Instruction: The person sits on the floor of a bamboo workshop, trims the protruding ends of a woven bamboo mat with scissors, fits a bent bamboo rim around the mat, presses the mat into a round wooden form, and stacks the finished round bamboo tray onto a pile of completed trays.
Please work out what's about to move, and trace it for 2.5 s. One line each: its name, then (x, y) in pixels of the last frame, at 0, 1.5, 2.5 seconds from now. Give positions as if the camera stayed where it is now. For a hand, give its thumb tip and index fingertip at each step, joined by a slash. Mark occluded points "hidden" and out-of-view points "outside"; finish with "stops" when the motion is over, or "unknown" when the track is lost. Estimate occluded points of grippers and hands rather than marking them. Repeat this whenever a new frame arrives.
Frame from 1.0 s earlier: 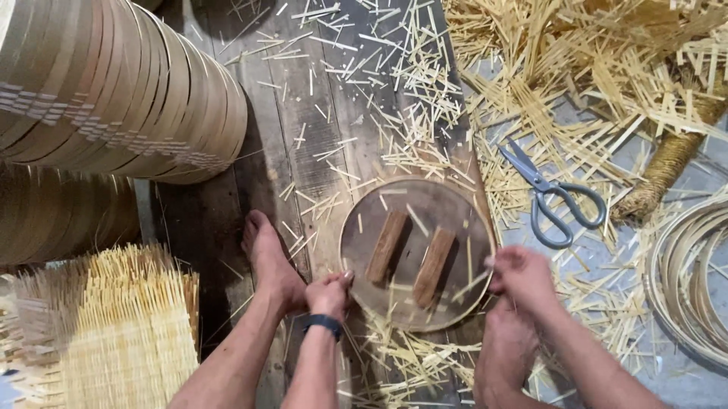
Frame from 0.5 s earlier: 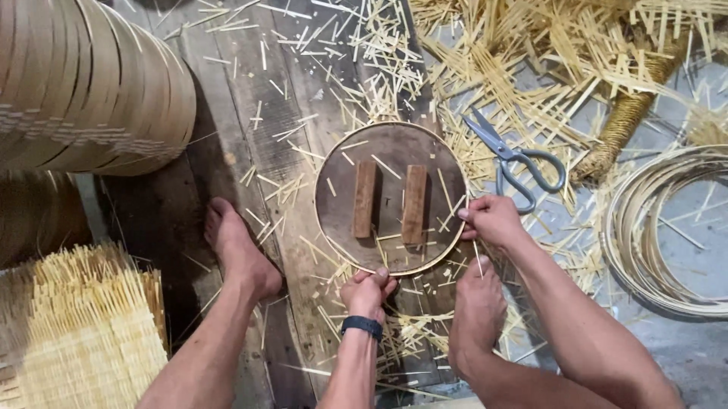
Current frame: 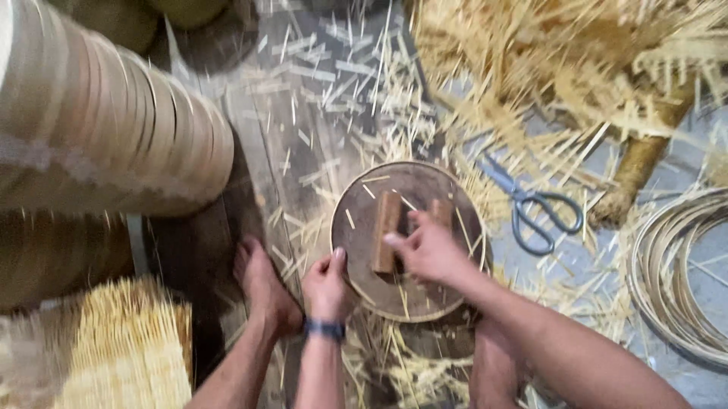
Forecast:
round woven bamboo tray: (408, 241) (387, 224) outside
round wooden form with two blocks: (408, 239) hidden (405, 207)
left hand: (341, 246)/(342, 252) (307, 185)/(309, 182) outside
right hand: (393, 235)/(414, 217) (465, 314)/(452, 302) (463, 298)/(460, 288)

